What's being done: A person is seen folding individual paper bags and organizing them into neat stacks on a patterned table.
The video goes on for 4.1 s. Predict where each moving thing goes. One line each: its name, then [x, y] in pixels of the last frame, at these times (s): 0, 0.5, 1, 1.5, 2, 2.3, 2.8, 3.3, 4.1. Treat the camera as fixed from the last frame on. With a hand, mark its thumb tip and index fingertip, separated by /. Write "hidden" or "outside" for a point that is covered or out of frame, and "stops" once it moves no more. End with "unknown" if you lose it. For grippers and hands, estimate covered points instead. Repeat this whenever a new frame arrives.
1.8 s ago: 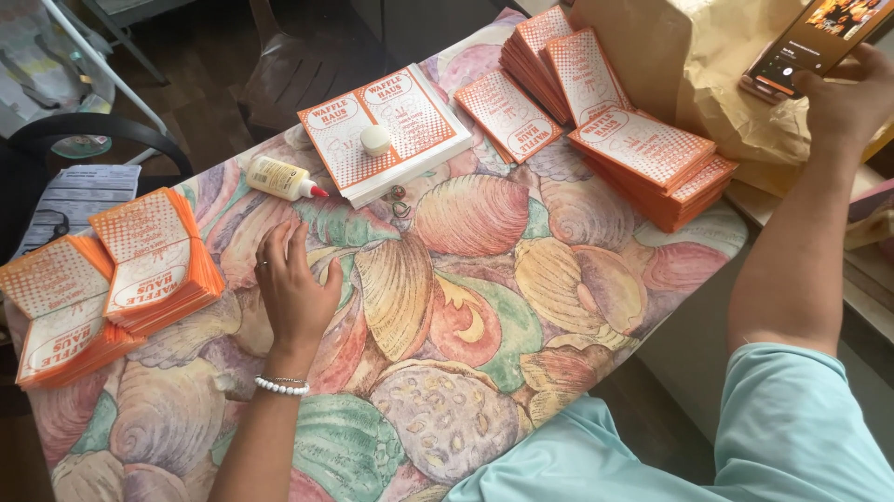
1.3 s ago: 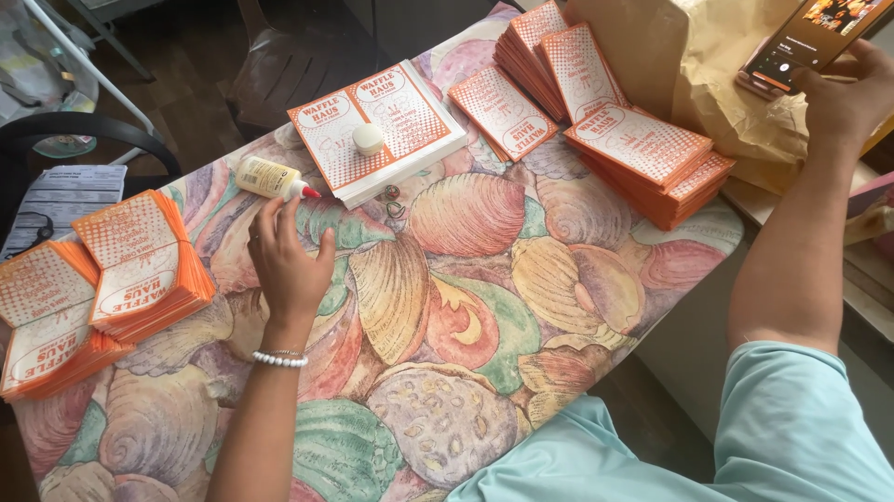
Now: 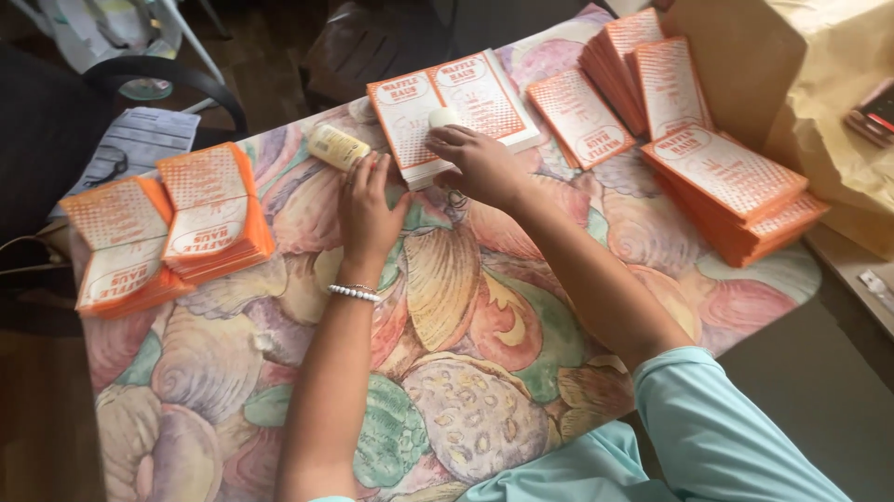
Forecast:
orange-printed Waffle Haus paper bag sheet: [447, 106] [449, 108] [451, 105] [449, 109] [445, 107] [443, 108] [447, 107] [443, 107] [456, 69]
left hand: [412, 199]/[388, 157] [431, 178]/[429, 159] [429, 160]/[427, 160] [429, 169]/[401, 142] [423, 162]/[419, 160] [436, 165]/[416, 144] [400, 146]/[408, 104] [413, 147]/[402, 154] [403, 91]/[389, 98]
right hand: [438, 180]/[428, 146] [532, 146]/[529, 127] [443, 166]/[431, 162] [447, 145]/[446, 139] [436, 158]/[431, 154] [437, 153]/[437, 149] [438, 149]/[436, 146] [441, 125]/[447, 109] [471, 116]/[517, 102]

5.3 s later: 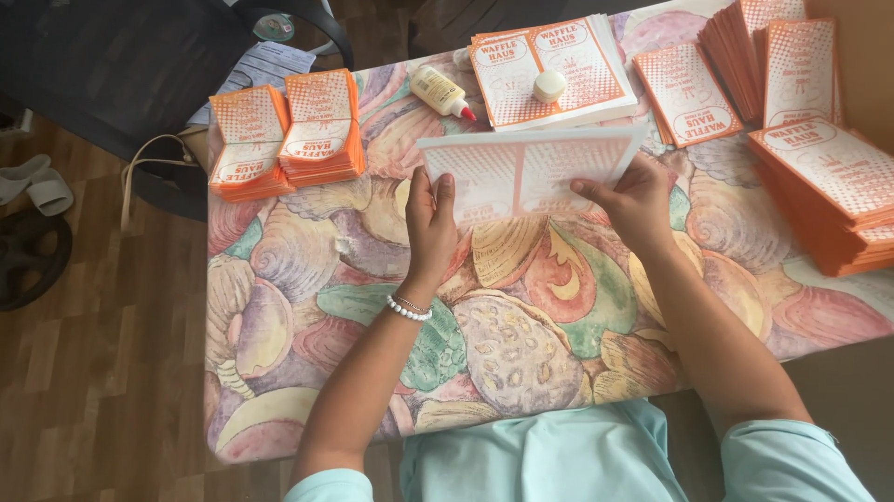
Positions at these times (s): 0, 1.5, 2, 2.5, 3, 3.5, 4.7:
orange-printed Waffle Haus paper bag sheet: [525, 172] [523, 173] [509, 171] [514, 244] [536, 288] stops
left hand: [441, 184]/[448, 180] [444, 192]/[449, 190] [438, 192]/[444, 187] [450, 255]/[462, 261] [468, 231]/[471, 215] [469, 234]/[472, 232] [469, 236]/[476, 236]
right hand: [565, 187]/[585, 160] [566, 189]/[575, 173] [502, 158]/[505, 106] [520, 172]/[518, 169] [513, 229]/[511, 228] [515, 223]/[505, 217] [528, 237]/[521, 235]

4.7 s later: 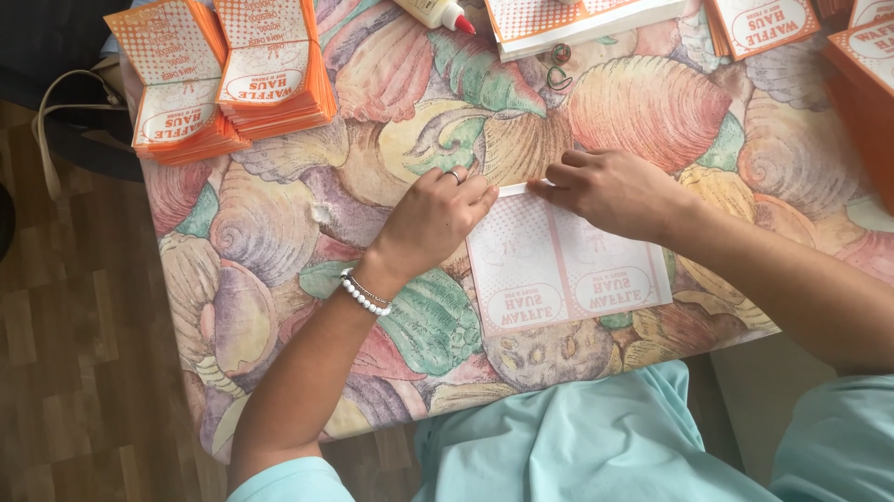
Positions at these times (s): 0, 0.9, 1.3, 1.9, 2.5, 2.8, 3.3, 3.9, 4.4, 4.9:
left hand: [483, 198]/[491, 197] [480, 198]/[492, 194] [477, 201]/[477, 202] [488, 230]/[502, 191] [491, 231]/[510, 186] [499, 222]/[522, 183] [505, 225]/[519, 184] [511, 223]/[539, 181] [504, 218]/[539, 178] [476, 224]/[497, 193]
right hand: [555, 194]/[545, 191] [555, 198]/[530, 193] [557, 197]/[521, 192] [559, 197]/[552, 194] [572, 189]/[559, 184] [572, 192]/[558, 189] [599, 184]/[598, 186] [626, 176]/[631, 180] [650, 191]/[631, 173] [614, 186]/[600, 182]

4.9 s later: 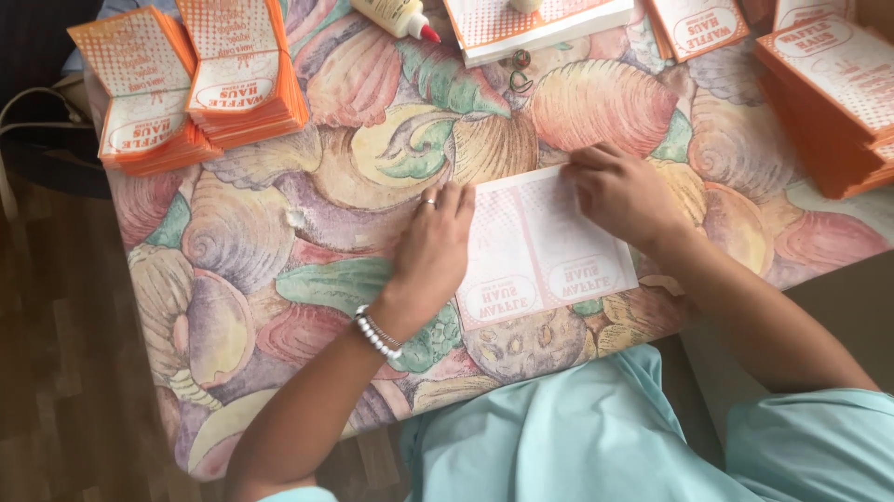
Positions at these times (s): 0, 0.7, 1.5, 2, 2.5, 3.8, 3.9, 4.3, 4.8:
orange-printed Waffle Haus paper bag sheet: [534, 243] [536, 244] [537, 245] [545, 251] [561, 149] [521, 247] stops
left hand: [450, 225]/[469, 194] [449, 216]/[469, 193] [480, 200]/[482, 194] [547, 214]/[539, 171] [499, 172]/[493, 161] [438, 203]/[440, 192] [442, 209]/[439, 191] [447, 215]/[436, 187] [446, 215]/[435, 173]
right hand: [578, 183]/[564, 180] [593, 175]/[591, 178] [592, 174]/[587, 180] [655, 139]/[634, 135] [767, 70]/[759, 60] [450, 163]/[449, 160] [445, 166]/[445, 161] [444, 165]/[444, 162] [456, 182]/[458, 184]

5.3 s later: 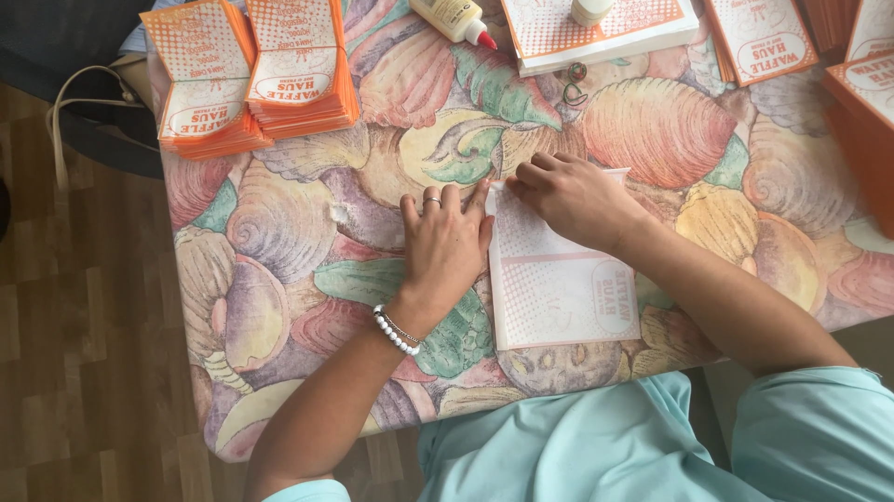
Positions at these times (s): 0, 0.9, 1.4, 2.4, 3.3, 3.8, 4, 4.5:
left hand: [491, 221]/[485, 185] [489, 219]/[490, 180] [487, 216]/[489, 180] [497, 209]/[518, 178] [511, 209]/[536, 178] [515, 208]/[536, 171] [511, 213]/[534, 176] [518, 209]/[548, 178]
right hand: [523, 197]/[527, 196] [523, 194]/[526, 191] [526, 193]/[513, 185] [608, 186]/[593, 184] [609, 176]/[610, 188] [608, 189]/[598, 186] [606, 186]/[585, 182] [608, 184]/[589, 185]

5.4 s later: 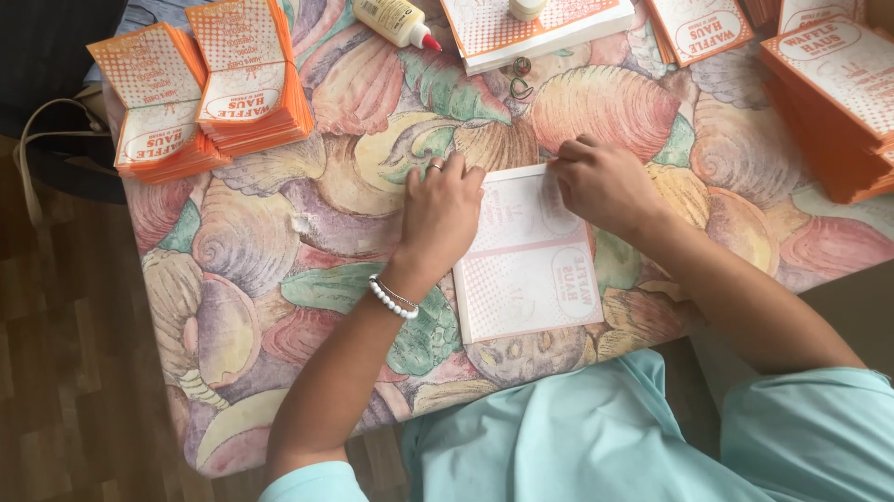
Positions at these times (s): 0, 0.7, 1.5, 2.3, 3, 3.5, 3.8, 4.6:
orange-printed Waffle Haus paper bag sheet: [524, 251] [515, 176] [528, 151] [488, 197] [516, 185] [512, 193] [492, 207] [490, 211]
left hand: [475, 193]/[477, 180] [463, 143]/[440, 128] [454, 175]/[452, 165] [445, 154]/[444, 136] [486, 178]/[479, 159] [482, 177]/[480, 166] [465, 182]/[469, 174] [454, 184]/[452, 170]
right hand: [563, 175]/[568, 184] [542, 172]/[541, 128] [554, 148]/[560, 122] [555, 162]/[529, 73] [509, 180]/[523, 138] [536, 172]/[548, 118] [516, 221]/[527, 192] [552, 177]/[558, 170]

